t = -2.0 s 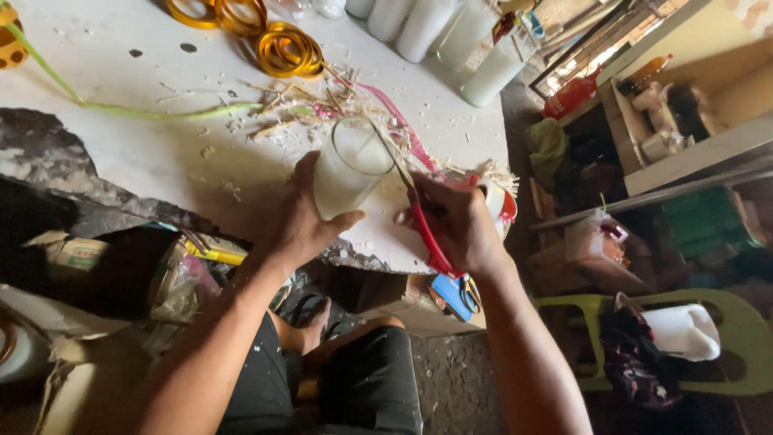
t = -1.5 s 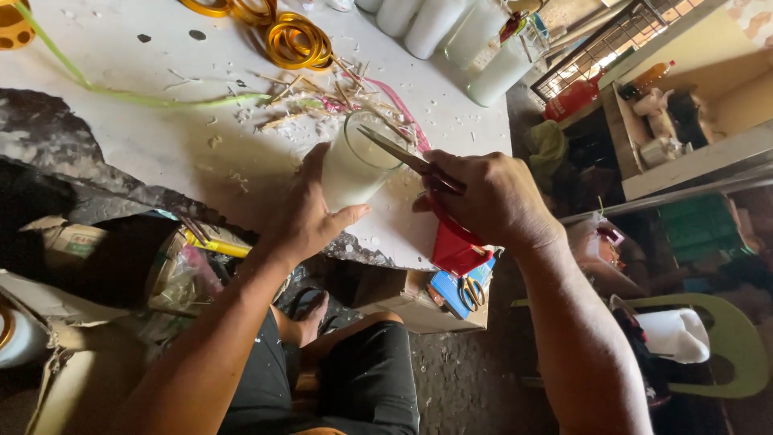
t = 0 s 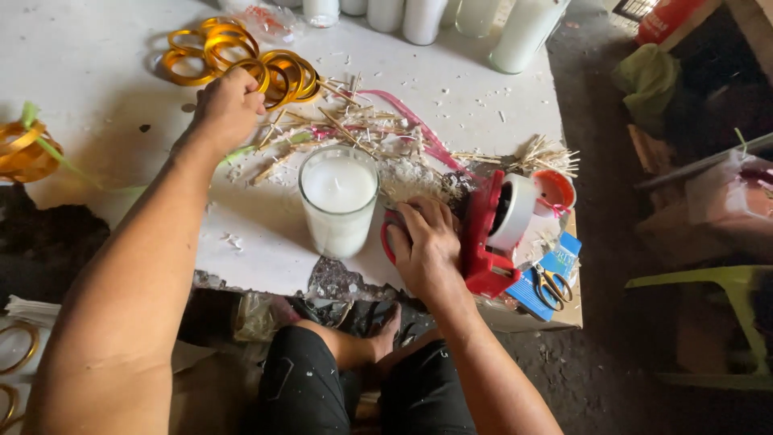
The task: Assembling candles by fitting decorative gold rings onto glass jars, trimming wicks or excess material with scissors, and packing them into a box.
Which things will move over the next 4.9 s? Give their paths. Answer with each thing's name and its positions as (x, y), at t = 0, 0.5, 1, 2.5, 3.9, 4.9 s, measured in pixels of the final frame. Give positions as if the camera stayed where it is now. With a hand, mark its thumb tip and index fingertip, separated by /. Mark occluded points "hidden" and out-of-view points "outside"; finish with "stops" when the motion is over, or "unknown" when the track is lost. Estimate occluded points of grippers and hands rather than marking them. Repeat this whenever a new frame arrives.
white candle in glass jar: (339, 205) (339, 205) (337, 213) (361, 221) (361, 221) (373, 207)
red-handled scissors: (395, 227) (404, 251) stops
gold ring: (248, 76) (340, 176) (332, 185) (365, 197) (365, 197) (372, 192)
strip of clear tape: hidden hidden hidden hidden (443, 309) (419, 289)
left hand: (261, 93)/(260, 98) (322, 206)/(342, 196) (337, 229)/(325, 195) (471, 357)/(424, 303) (387, 296)/(401, 292) (405, 241)/(338, 154)
right hand: (393, 225)/(399, 206) (401, 217)/(406, 192) (351, 217)/(349, 172) (519, 263)/(530, 244) (513, 363)/(526, 348) (452, 321)/(462, 313)

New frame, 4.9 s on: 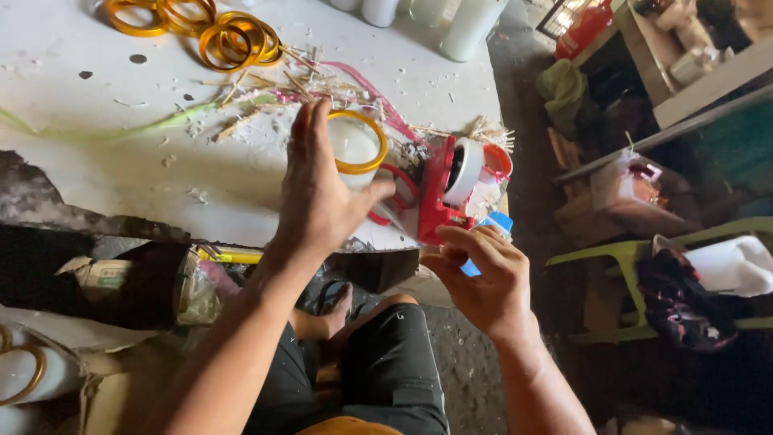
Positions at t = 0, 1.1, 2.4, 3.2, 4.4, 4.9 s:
white candle in glass jar: (350, 160) (316, 187) (330, 181) stops
gold ring: (353, 141) (319, 171) (334, 163) (334, 154) stops
strip of clear tape: (399, 224) (362, 188) hidden hidden hidden hidden
strip of clear tape: hidden hidden hidden hidden (427, 265) (370, 205)
left hand: (382, 188)/(326, 100) (334, 220)/(339, 129) (353, 206)/(314, 117) (466, 279)/(470, 264) (365, 237)/(376, 240) (281, 146)/(289, 139)
right hand: (428, 248)/(438, 238) (371, 210)/(375, 199) (359, 175)/(353, 127) (465, 210)/(494, 181) (463, 310)/(476, 299) (423, 247)/(428, 233)

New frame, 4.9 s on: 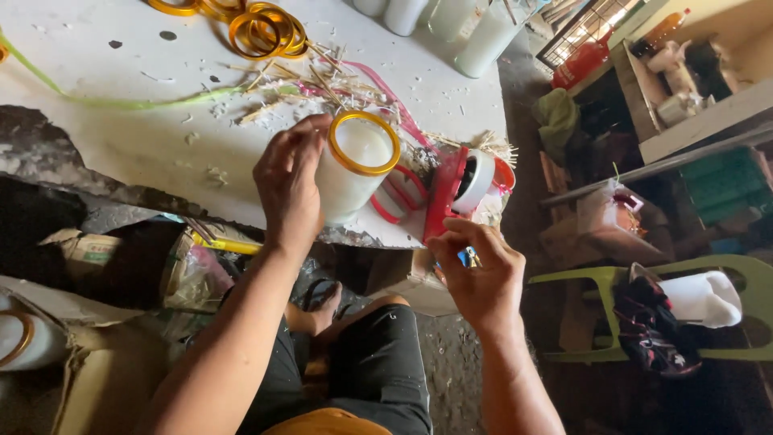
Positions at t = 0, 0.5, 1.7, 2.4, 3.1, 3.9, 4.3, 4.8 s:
white candle in glass jar: (354, 169) (357, 161) (344, 167) (353, 168) (354, 165) (234, 223) (240, 223) (210, 287)
red-handled scissors: (396, 191) (396, 191) (396, 191) (396, 191) (400, 187) (321, 282) (315, 285) (330, 180)
gold ring: (364, 143) (363, 142) (350, 147) (360, 148) (361, 144) (186, 272) (188, 270) (138, 339)
strip of clear tape: (393, 193) (396, 224) (395, 183) hidden hidden hidden hidden hidden
left hand: (317, 128)/(324, 123) (381, 199)/(334, 108) (370, 194)/(336, 108) (375, 197)/(348, 106) (378, 187)/(344, 106) (222, 260)/(172, 237) (224, 257)/(175, 236) (190, 341)/(120, 304)
right hand: (437, 238)/(444, 225) (403, 267)/(414, 251) (411, 193)/(420, 200) (406, 147)/(395, 128) (393, 203)/(392, 189) (320, 288)/(319, 254) (313, 282)/(306, 260) (348, 197)/(342, 185)

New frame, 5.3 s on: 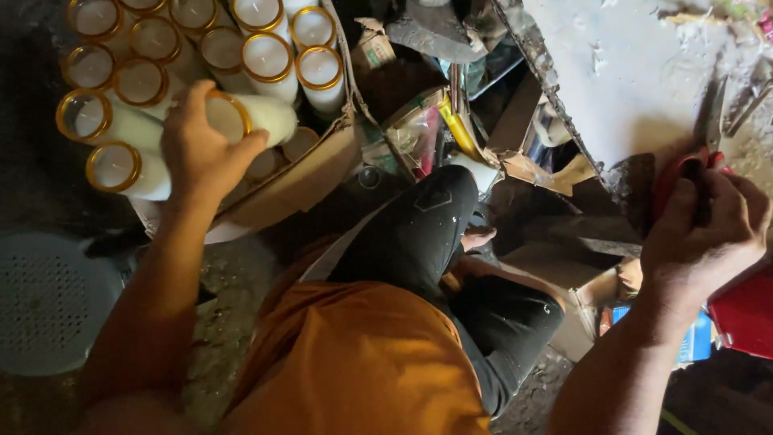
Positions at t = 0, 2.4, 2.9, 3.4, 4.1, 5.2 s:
left hand: (264, 135)/(216, 86) (490, 281)/(492, 265) (497, 286)/(493, 273) (484, 276)/(483, 262) (461, 257)/(475, 257) (469, 277)/(491, 288)
right hand: (698, 175)/(702, 173) outside outside unknown

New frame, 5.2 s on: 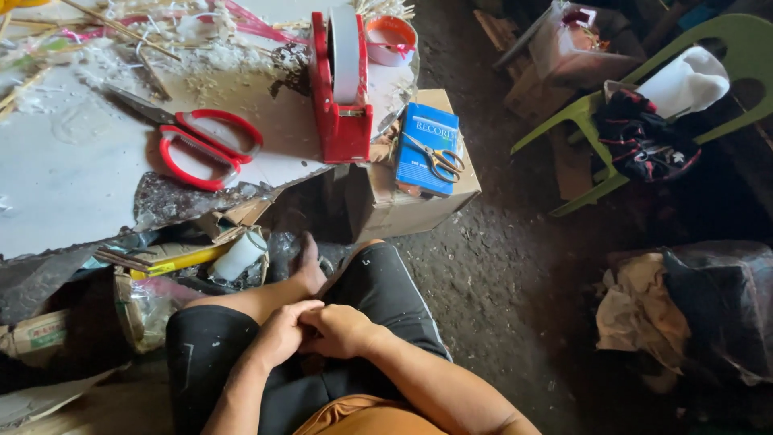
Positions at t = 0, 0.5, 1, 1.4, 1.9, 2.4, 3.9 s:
right hand: (301, 350)/(307, 332) (300, 347)/(299, 326) (302, 344)/(299, 326) (302, 344)/(300, 325) (303, 343)/(299, 324) (299, 340)/(293, 319) (306, 343)/(299, 323)

